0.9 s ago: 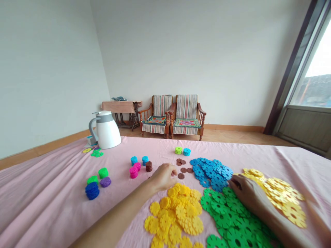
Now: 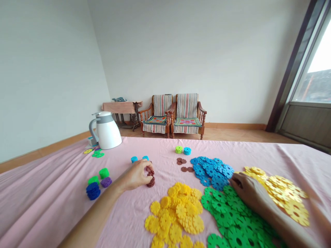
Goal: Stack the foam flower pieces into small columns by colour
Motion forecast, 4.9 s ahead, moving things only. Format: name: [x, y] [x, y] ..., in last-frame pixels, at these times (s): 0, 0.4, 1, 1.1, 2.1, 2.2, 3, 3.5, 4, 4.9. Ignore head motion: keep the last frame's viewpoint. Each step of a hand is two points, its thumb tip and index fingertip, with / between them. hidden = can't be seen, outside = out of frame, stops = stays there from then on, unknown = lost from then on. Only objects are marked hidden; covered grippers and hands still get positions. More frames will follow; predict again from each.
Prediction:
brown flower piece: [151, 173] [151, 179] [150, 179] [151, 180] [150, 179] [150, 179] [150, 179] hidden hidden hidden
brown flower piece: [184, 169] [184, 169] [184, 169] [184, 169] [184, 169] [184, 169] [187, 166] [168, 174] [169, 174] [159, 168]
brown flower piece: [190, 169] [190, 169] [190, 169] [190, 169] [190, 169] [190, 169] [179, 173] [172, 176] [175, 178] [166, 180]
left hand: [150, 177]/[153, 174] [150, 184]/[155, 178] [150, 188]/[156, 181] [150, 188]/[155, 184] [158, 183]/[158, 172] [164, 175]/[165, 169] [190, 169]/[190, 166] [171, 180]/[173, 175] [175, 181]/[175, 179] [158, 173]/[161, 168]

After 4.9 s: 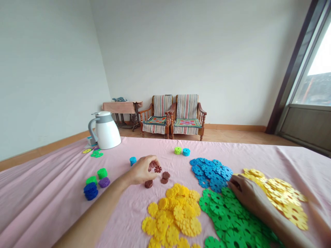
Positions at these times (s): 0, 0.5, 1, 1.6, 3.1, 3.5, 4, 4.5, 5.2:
brown flower piece: [158, 169] [148, 180] hidden hidden hidden hidden hidden hidden hidden
brown flower piece: [166, 175] [166, 175] [166, 175] [165, 173] [149, 180] [149, 180] hidden hidden hidden
left hand: [157, 174]/[159, 169] [148, 186]/[149, 179] [157, 178]/[159, 175] [165, 178]/[166, 174] [149, 184]/[151, 180] [151, 190]/[156, 180] [150, 186]/[152, 185] [164, 182]/[162, 181] [163, 183]/[163, 177]

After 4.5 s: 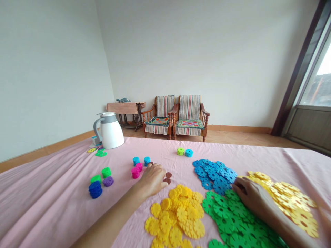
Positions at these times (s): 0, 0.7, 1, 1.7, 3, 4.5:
brown flower piece: [168, 181] [166, 179] [151, 174] hidden hidden hidden
brown flower piece: [169, 175] [169, 175] [169, 175] [169, 175] [151, 177] [152, 178]
left hand: [166, 183]/[165, 181] [166, 184]/[166, 177] [151, 180]/[151, 174] [158, 176]/[161, 176] [151, 182]/[153, 179] [156, 181]/[153, 183]

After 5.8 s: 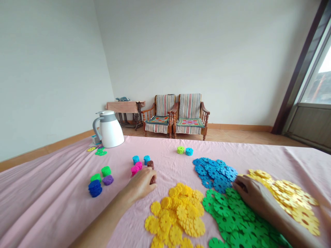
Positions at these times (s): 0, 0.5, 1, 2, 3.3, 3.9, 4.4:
brown flower stack: [153, 180] [151, 181] [151, 181] [146, 173] stops
left hand: [154, 184]/[154, 184] [145, 199]/[152, 199] [146, 201]/[155, 194] [141, 189]/[149, 183] [127, 179]/[132, 172] [137, 182]/[142, 172] [138, 182]/[143, 171]

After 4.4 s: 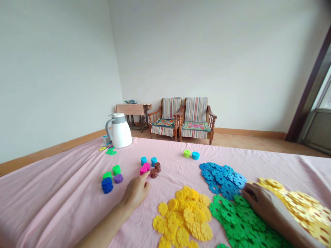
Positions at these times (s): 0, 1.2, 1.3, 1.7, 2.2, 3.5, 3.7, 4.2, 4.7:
left hand: [146, 182]/[151, 172] [153, 188]/[158, 187] [153, 188]/[158, 188] [154, 188]/[158, 189] [154, 190]/[157, 192] [169, 202]/[169, 202] [169, 208]/[174, 207] [163, 208]/[170, 201] [165, 206]/[173, 200]
right hand: [241, 193]/[245, 198] [215, 219]/[209, 201] outside/[204, 207] [197, 240]/[188, 202] [177, 243]/[168, 209] [200, 196]/[196, 193] [196, 202]/[190, 191] [194, 207]/[188, 205] [190, 210]/[185, 195]

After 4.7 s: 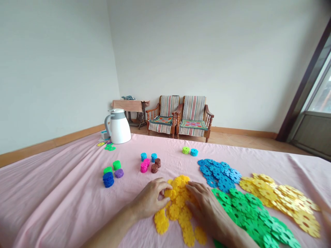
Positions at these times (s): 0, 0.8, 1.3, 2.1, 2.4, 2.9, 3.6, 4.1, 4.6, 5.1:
yellow flower piece: hidden [183, 175] [180, 183] [185, 190] [194, 185] [183, 173] hidden hidden [178, 172] [178, 172]
yellow flower piece: hidden hidden hidden hidden hidden hidden [171, 182] [168, 183] [180, 168] [179, 170]
left hand: [166, 198]/[174, 193] [184, 179]/[187, 176] [184, 187]/[188, 183] [186, 188]/[187, 187] [173, 172]/[173, 177] [150, 164]/[151, 162] [144, 186]/[146, 177] [145, 187]/[147, 177] stops
right hand: [190, 202]/[185, 189] [198, 188]/[194, 186] [196, 195]/[190, 185] [188, 199]/[183, 188] [194, 191]/[193, 185] [184, 177]/[184, 173] [169, 187]/[166, 179] [167, 188]/[165, 182] [184, 166]/[183, 168] [186, 170]/[183, 171]

